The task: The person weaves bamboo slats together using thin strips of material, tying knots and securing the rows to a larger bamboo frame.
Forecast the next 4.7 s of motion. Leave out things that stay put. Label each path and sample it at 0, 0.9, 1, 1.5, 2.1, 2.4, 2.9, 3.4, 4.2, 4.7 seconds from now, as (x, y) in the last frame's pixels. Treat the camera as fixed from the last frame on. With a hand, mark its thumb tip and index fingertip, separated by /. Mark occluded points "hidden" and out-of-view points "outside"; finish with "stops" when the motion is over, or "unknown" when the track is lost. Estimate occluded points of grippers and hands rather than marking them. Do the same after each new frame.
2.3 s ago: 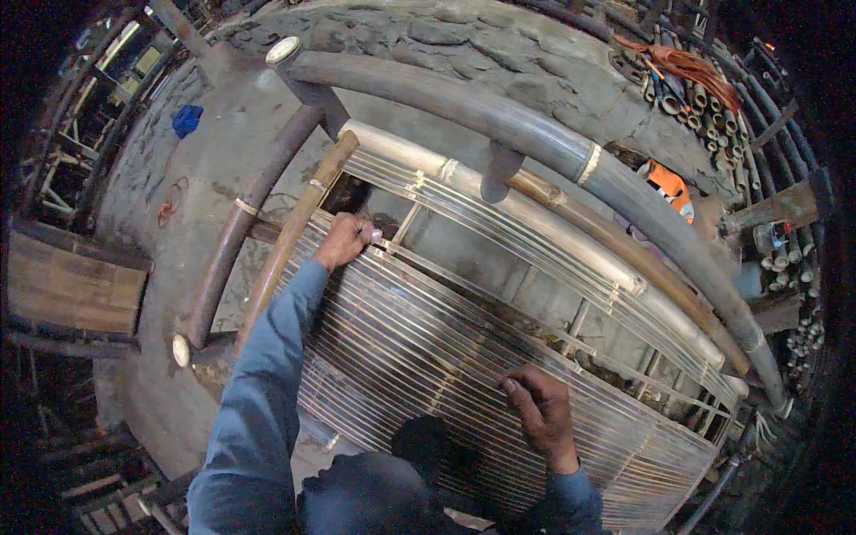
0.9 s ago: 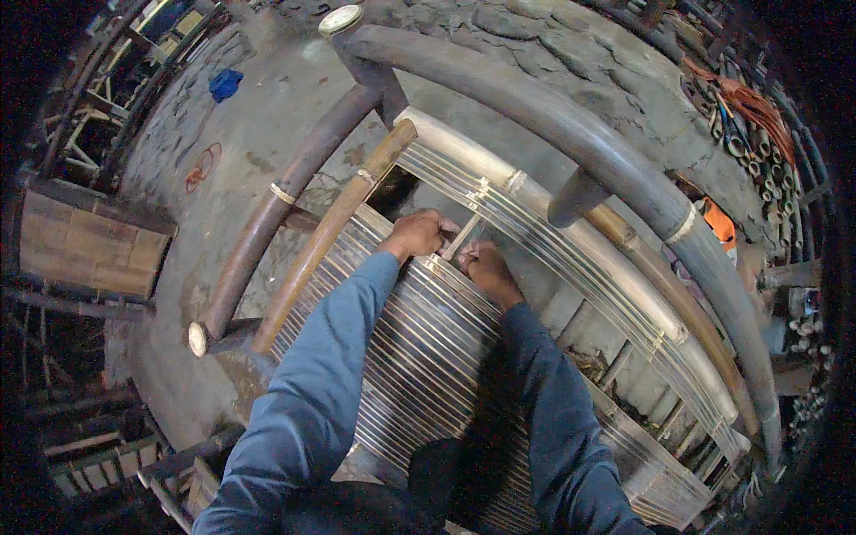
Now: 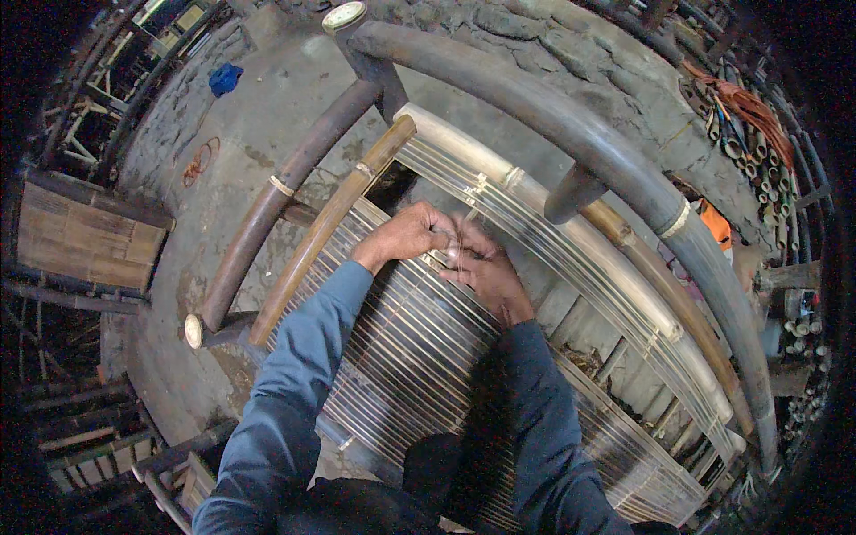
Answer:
long thin bamboo slat: (559, 354) (559, 354) (559, 354) (559, 354) (559, 354) (559, 354) (582, 372) (594, 383) (592, 379) (578, 363)
thin binding strip: (448, 249) (578, 378) (600, 401) (666, 479) hidden hidden hidden hidden hidden hidden
thin binding strip: hidden hidden hidden hidden hidden (597, 400) (588, 459) (583, 497) (648, 482) hidden
left hand: (449, 246)/(449, 245) (478, 269)/(481, 257) (473, 354)/(458, 344) (447, 402)/(426, 394) (265, 377)/(264, 364) (528, 341)/(530, 313) (575, 380)/(570, 362) (586, 378)/(593, 356) (572, 381)/(576, 354) (570, 359)/(566, 348)
right hand: (453, 250)/(450, 224) outside (626, 530)/(619, 534) (672, 492)/(669, 499) (586, 422)/(598, 420) (587, 410)/(590, 410) (597, 473)/(591, 469) (582, 531)/(575, 526) (643, 514)/(631, 514) (619, 531)/(611, 529)

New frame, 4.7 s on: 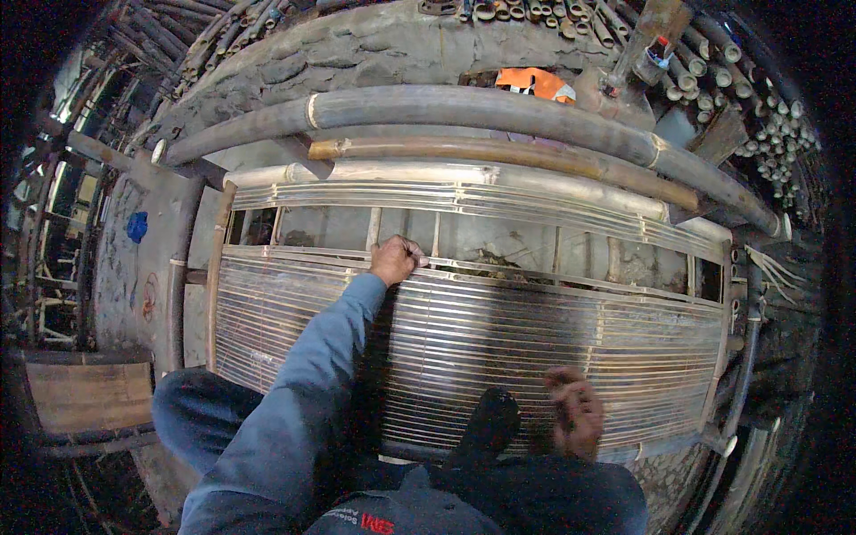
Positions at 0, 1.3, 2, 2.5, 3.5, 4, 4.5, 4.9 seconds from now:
thin binding strip: hidden (463, 261) (437, 264) (448, 265) (437, 255) (437, 256) (579, 388) (551, 356)
left hand: (425, 262)/(419, 257) (434, 254)/(423, 255) (426, 256)/(433, 255) (436, 256)/(439, 257) (424, 246)/(429, 247) (430, 250)/(434, 249) (432, 241)/(438, 233) (426, 273)/(431, 253)
right hand: (570, 391)/(560, 394) (471, 279)/(472, 278) (438, 268)/(444, 262) (451, 267)/(458, 260) (454, 256)/(445, 234) (434, 265)/(434, 271) (618, 415)/(618, 414) (657, 489)/(649, 493)

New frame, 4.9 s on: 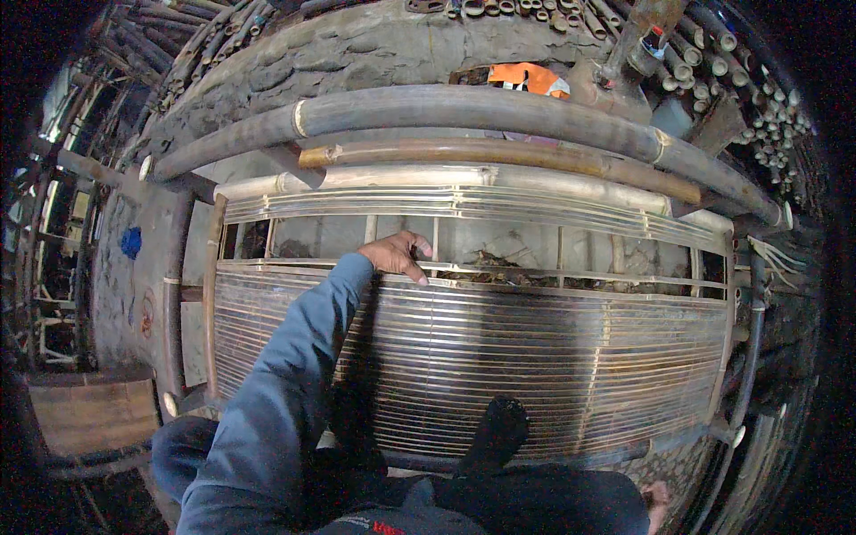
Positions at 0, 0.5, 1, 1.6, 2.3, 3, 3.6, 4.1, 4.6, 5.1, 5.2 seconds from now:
thin binding strip: (557, 361) (512, 317) (461, 269) (479, 307) (510, 330) (555, 364) (584, 380) (450, 294) (470, 325) (466, 312) (462, 332)
left hand: (424, 281)/(428, 260) (431, 263)/(425, 254) (433, 269)/(426, 260) (431, 268)/(424, 253) (447, 287)/(449, 292) (453, 289)/(460, 297) (460, 289)/(471, 293) (437, 298)/(446, 300) (478, 358)/(478, 354) (416, 272)/(401, 260) (419, 270)/(406, 259)
right hand: (668, 483)/(660, 488) (497, 314)/(508, 302) (512, 272)/(504, 281) (523, 314)/(507, 332) (620, 373)/(579, 360) (703, 421)/(689, 427) (744, 467)/(753, 442) (676, 506)/(684, 503) (466, 299)/(458, 301) (483, 333)/(476, 334) (480, 352)/(472, 352)

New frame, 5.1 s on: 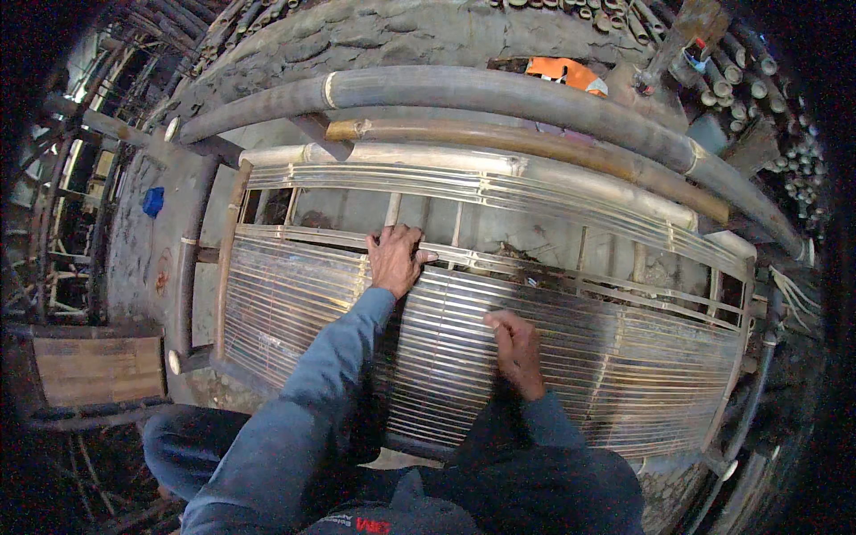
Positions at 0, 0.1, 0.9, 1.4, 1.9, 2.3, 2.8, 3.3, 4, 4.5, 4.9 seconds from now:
thin binding strip: (479, 301) (473, 320) (461, 266) (507, 273) (453, 276) (488, 316) (462, 253) (462, 254) (446, 251) (454, 252) (460, 254)
left hand: (434, 255)/(420, 241) (437, 253)/(425, 240) (436, 254)/(426, 251) (412, 225)/(409, 226) (428, 280)/(431, 279) (435, 246)/(428, 240) (447, 236)/(444, 232) (447, 247)/(444, 243) (432, 252)/(428, 252) (442, 249)/(438, 242) (449, 255)/(442, 251)
right hand: (494, 324)/(486, 324) (489, 343)/(480, 342) (467, 270)/(465, 276) (634, 316)/(644, 318) (460, 284)/(470, 283) (503, 332)/(502, 331) (484, 275)/(480, 273) (477, 255)/(482, 256) (458, 249)/(457, 252) (473, 247)/(475, 248) (474, 253)/(478, 256)

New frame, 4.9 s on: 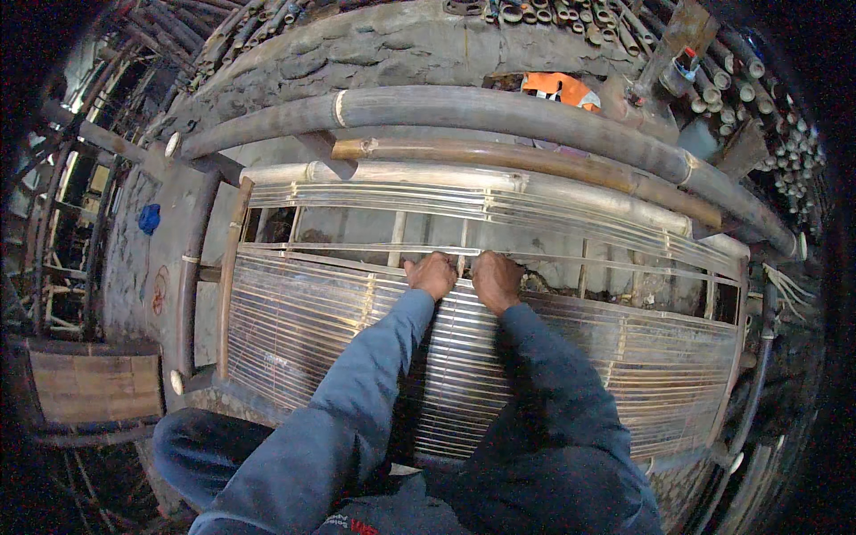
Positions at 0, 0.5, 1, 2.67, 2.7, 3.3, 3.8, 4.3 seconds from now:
thin binding strip: (464, 270) (471, 272) (460, 283) (516, 312) (519, 306) (647, 416) (548, 376) (513, 306)
left hand: (453, 272)/(446, 268) (462, 270)/(455, 270) (436, 264)/(439, 265) (468, 270)/(461, 274) (470, 269)/(463, 273) (446, 279)/(445, 269) (502, 348)/(487, 345) (410, 240)/(413, 231)
right hand: (479, 269)/(482, 271) (481, 271)/(477, 272) (479, 295)/(474, 294) (559, 341)/(554, 343) (568, 344)/(563, 346) (712, 460)/(708, 456) (702, 446)/(696, 456) (605, 352)/(604, 362)

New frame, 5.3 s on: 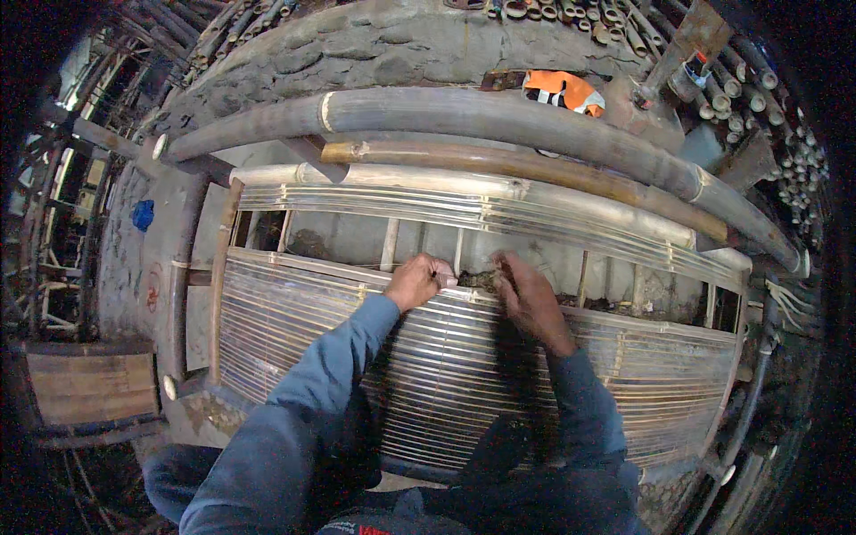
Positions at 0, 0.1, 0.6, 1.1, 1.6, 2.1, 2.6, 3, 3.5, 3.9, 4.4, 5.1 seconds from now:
thin binding strip: (475, 274) (474, 270) (457, 269) (456, 275) (472, 349) hidden hidden hidden hidden hidden hidden hidden
thin binding strip: hidden hidden hidden hidden hidden (624, 330) (591, 332) (632, 389) (622, 391) (633, 360) (611, 392) (588, 347)
left hand: (450, 282)/(449, 280) (450, 278)/(449, 274) (444, 267)/(446, 262) (449, 269)/(453, 269) (478, 315)/(492, 332) (215, 317)/(219, 308) (399, 310)/(414, 282) (573, 355)/(583, 331) (597, 377)/(590, 371) (553, 307)/(546, 298) (584, 343)/(583, 348) (576, 340)/(573, 338)
right hand: (501, 281)/(498, 265) (491, 271)/(493, 262) (467, 264)/(472, 267) (464, 281)/(462, 274) (452, 396)/(459, 395) (586, 345)/(594, 342) (588, 337)/(590, 337) (641, 405)/(637, 400) (636, 414)/(631, 411) (687, 417)/(682, 419) (629, 457)/(634, 446) (587, 351)/(586, 349)

